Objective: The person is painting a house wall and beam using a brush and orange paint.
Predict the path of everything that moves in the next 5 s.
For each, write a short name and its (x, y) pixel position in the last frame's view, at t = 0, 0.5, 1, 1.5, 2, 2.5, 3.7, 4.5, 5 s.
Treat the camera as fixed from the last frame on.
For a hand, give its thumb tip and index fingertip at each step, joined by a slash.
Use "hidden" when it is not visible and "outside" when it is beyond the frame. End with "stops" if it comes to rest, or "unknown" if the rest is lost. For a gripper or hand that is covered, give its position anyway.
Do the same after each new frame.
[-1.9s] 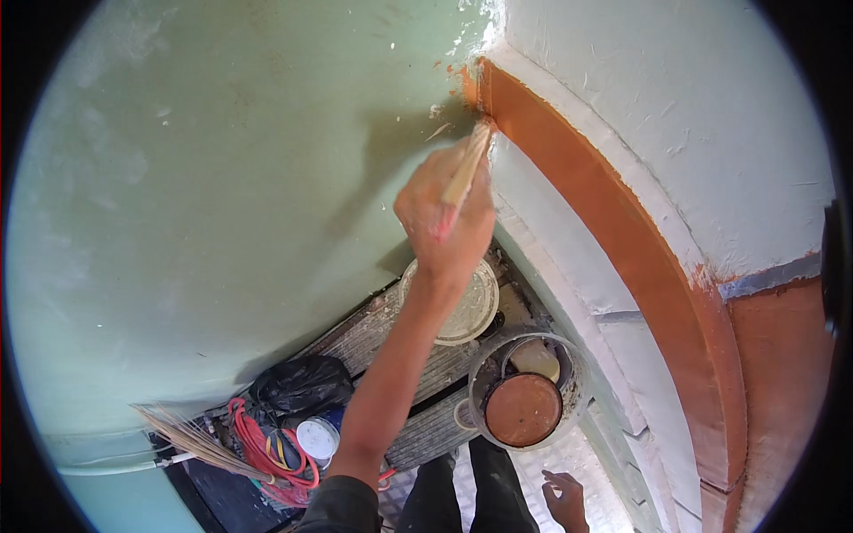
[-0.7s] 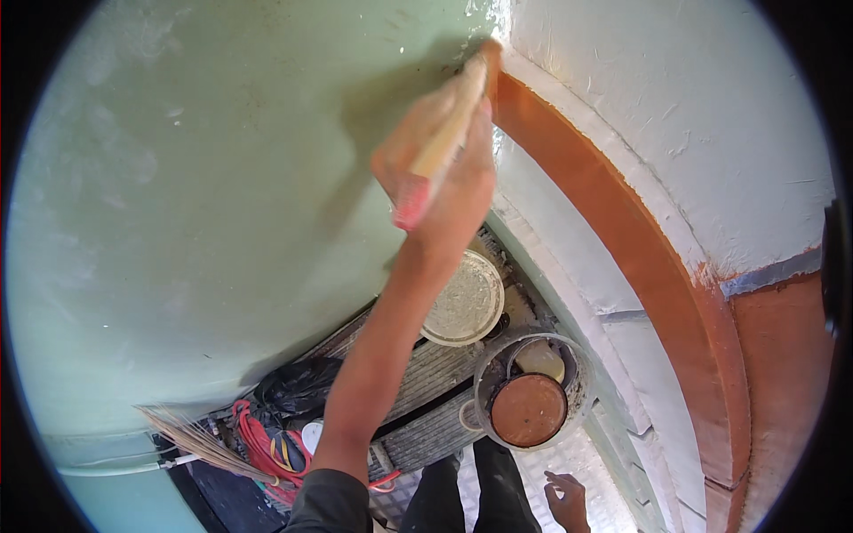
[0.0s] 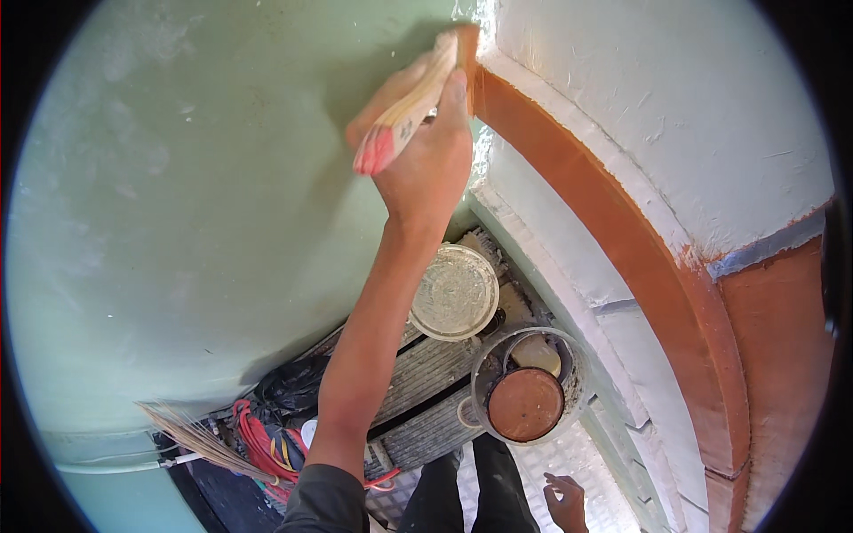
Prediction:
wooden paintbrush with red tip: (424, 93) (542, 314) (584, 344) (517, 246) (435, 201) (542, 301) (416, 415) (531, 340) (561, 216)
left hand: (456, 91)/(446, 70) (547, 291)/(548, 280) (581, 337)/(591, 321) (535, 247)/(530, 235) (478, 217)/(472, 209) (551, 313)/(554, 293) (408, 416)/(409, 390) (535, 345)/(493, 289) (580, 199)/(552, 172)
right hand: (549, 488)/(548, 481) (551, 486)/(548, 474) (543, 487)/(540, 474) (534, 494)/(534, 481) (535, 502)/(536, 490) (537, 506)/(538, 495) (555, 509)/(556, 495) (547, 481)/(542, 470) (549, 481)/(545, 471)

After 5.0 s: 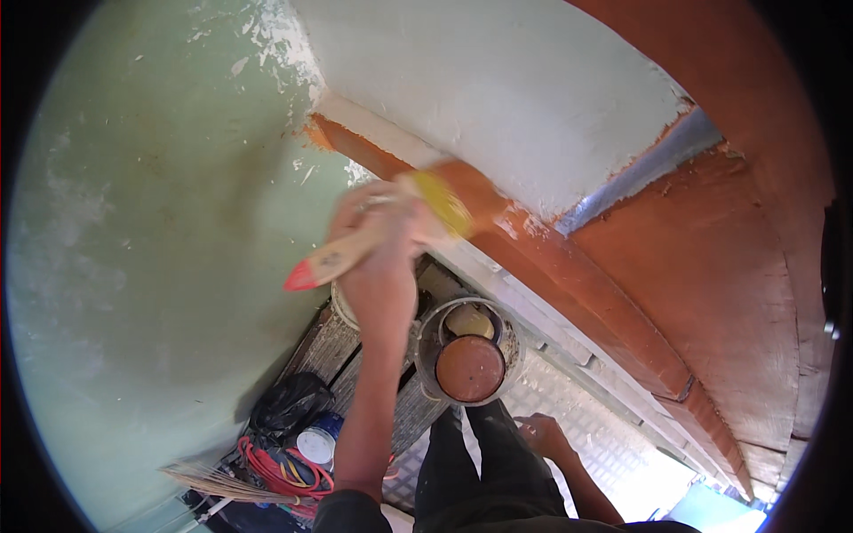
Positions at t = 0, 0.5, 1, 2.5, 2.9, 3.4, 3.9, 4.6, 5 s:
wooden paintbrush with red tip: (397, 224) (502, 287) (384, 192) (513, 300) (422, 217) (333, 162) (365, 468) outside outside
left hand: (408, 206)/(384, 190) (532, 256)/(506, 235) (413, 169)/(427, 170) (523, 266)/(535, 263) (441, 200)/(455, 193) (356, 150)/(361, 137) (358, 465)/(347, 463) outside outside
right hand: (522, 429)/(516, 421) (528, 439)/(520, 428) (545, 435)/(538, 423) (566, 434)/(562, 420) (569, 437)/(564, 423) (571, 434)/(568, 419) (550, 401)/(541, 386) (517, 425)/(507, 421) (518, 444)/(512, 437)

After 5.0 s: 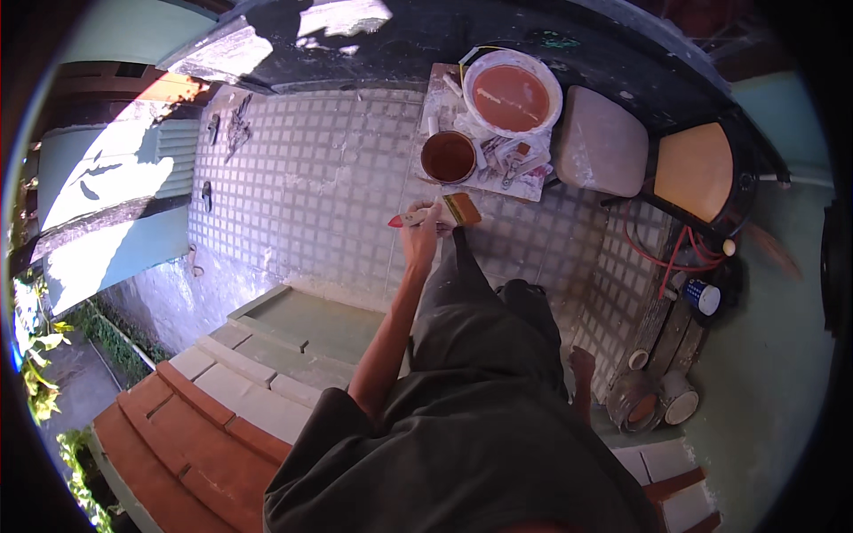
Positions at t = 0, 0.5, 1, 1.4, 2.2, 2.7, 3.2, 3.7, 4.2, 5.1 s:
wooden paintbrush with red tip: (437, 215) (421, 166) (453, 163) (462, 172) (461, 168) (457, 157) (452, 158) (450, 169) (448, 164) (450, 171)
left hand: (438, 204)/(434, 203) (419, 164)/(417, 162) (452, 162)/(457, 154) (459, 172)/(464, 166) (462, 167)/(463, 162) (461, 160)/(456, 161) (456, 160)/(455, 156) (454, 167)/(451, 170) (453, 165)/(449, 167) (455, 169)/(450, 175)
right hand: (571, 352)/(570, 344) (520, 256)/(518, 251) (481, 172)/(484, 161) (479, 173)/(483, 162) (479, 173)/(482, 162) (479, 172)/(482, 161) (480, 172)/(482, 161) (478, 172)/(480, 163) (477, 164)/(480, 163) (476, 180)/(477, 176)

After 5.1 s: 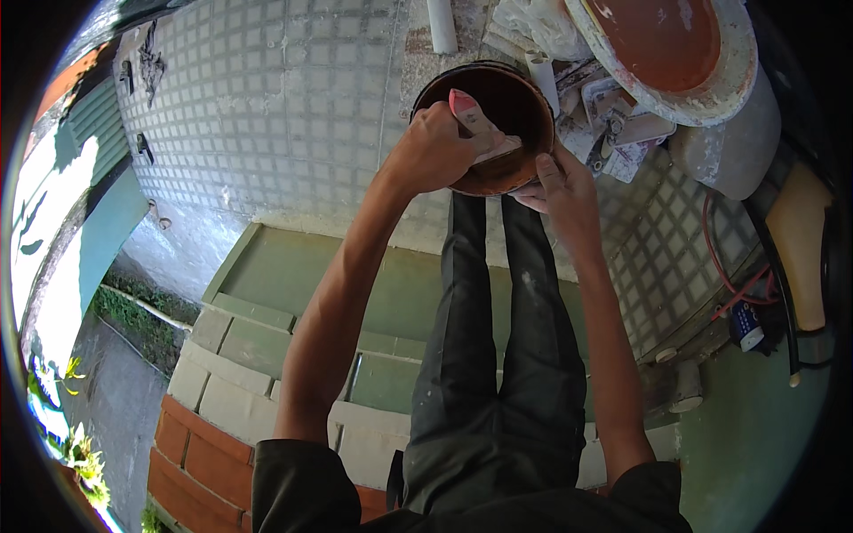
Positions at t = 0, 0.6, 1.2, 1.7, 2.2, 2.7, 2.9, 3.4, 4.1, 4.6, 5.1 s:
wooden paintbrush with red tip: (482, 131) (479, 127) (461, 138) (469, 146) (473, 122) (480, 120) (477, 116) (478, 115) (477, 111) (465, 111) (465, 120)
small dark paint bucket: (482, 129) (481, 130) (479, 132) (476, 134) (493, 105) (471, 122) stops
left hand: (497, 133)/(481, 135) (494, 136)/(485, 128) (477, 121)/(462, 133) (499, 131)/(470, 156) (506, 105)/(485, 129) (500, 115)/(493, 105) (498, 102)/(499, 96) (492, 106)/(497, 96) (486, 107)/(498, 90) (500, 101)/(483, 112) (496, 96)/(476, 117)
right hand: (540, 154)/(535, 131) (540, 151)/(541, 126) (538, 150)/(541, 120) (537, 148)/(537, 120) (549, 140)/(549, 114) (535, 149)/(540, 117) (534, 148)/(540, 116) (535, 146)/(537, 117) (534, 143)/(531, 116) stops

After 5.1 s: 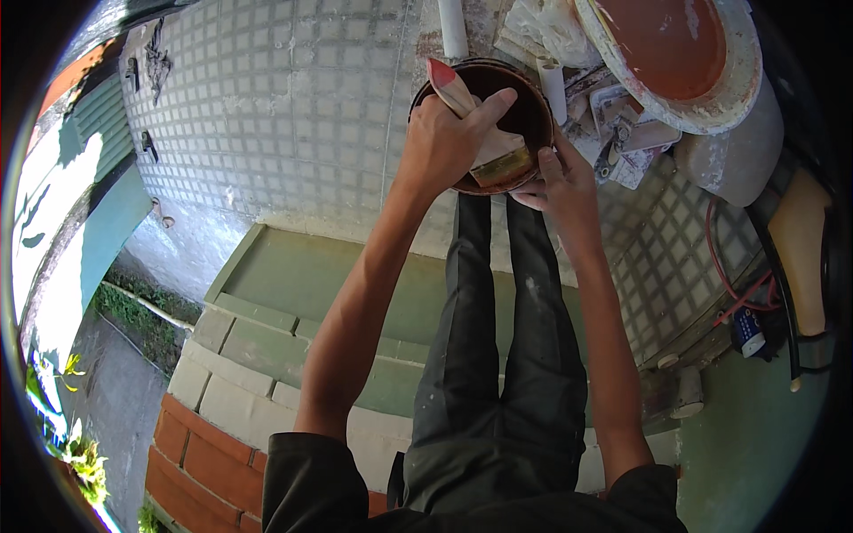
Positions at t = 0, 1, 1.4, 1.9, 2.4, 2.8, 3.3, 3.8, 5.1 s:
wooden paintbrush with red tip: (477, 125) (483, 130) (454, 152) (463, 141) (480, 129) (480, 126) (498, 99) (515, 111) (473, 110)
small dark paint bucket: (481, 127) (482, 123) (483, 120) (481, 118) (480, 120) (470, 121) (500, 97) (498, 106) (506, 127)
left hand: (508, 102)/(488, 122) (501, 118)/(485, 131) (465, 136)/(461, 121) (469, 151)/(474, 137) (488, 128)/(480, 131) (487, 127)/(475, 125) (509, 107)/(501, 104) (522, 118)/(510, 116) (487, 107)/(477, 107)
right hand: (544, 148)/(539, 123) (546, 147)/(543, 124) (544, 149)/(546, 121) (544, 148)/(545, 123) (541, 149)/(540, 123) (532, 147)/(534, 119) (559, 137)/(557, 118) (559, 135)/(537, 140) (551, 132)/(536, 130)

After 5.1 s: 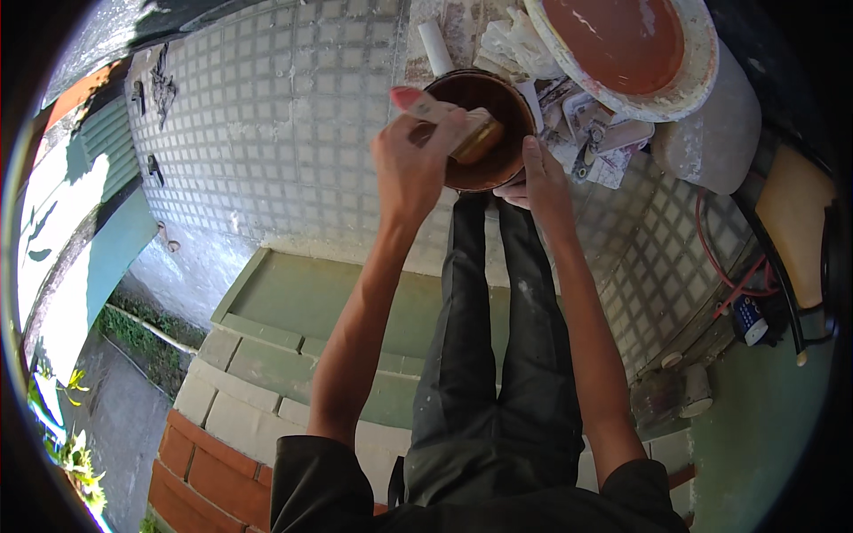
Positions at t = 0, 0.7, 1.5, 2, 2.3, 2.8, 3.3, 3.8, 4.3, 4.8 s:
wooden paintbrush with red tip: (453, 123) (440, 200) (726, 447) (707, 454) (686, 478) (663, 487) (664, 487) (675, 478) (680, 476) (684, 475)
small dark paint bucket: (476, 131) (545, 193) hidden hidden hidden hidden hidden hidden hidden hidden
left hand: (465, 119)/(457, 120) (358, 211)/(392, 178) (737, 451)/(735, 444) (717, 455)/(715, 453) (690, 479)/(693, 474) (658, 490)/(661, 487) (661, 488)/(664, 487) (669, 480)/(672, 478) (676, 479)/(678, 477) (679, 478)/(681, 476)
right hand: (528, 139)/(517, 139) (596, 351)/(597, 337) (538, 363)/(543, 353) (555, 318)/(552, 309) (555, 331)/(551, 321) (574, 365)/(573, 354) stops

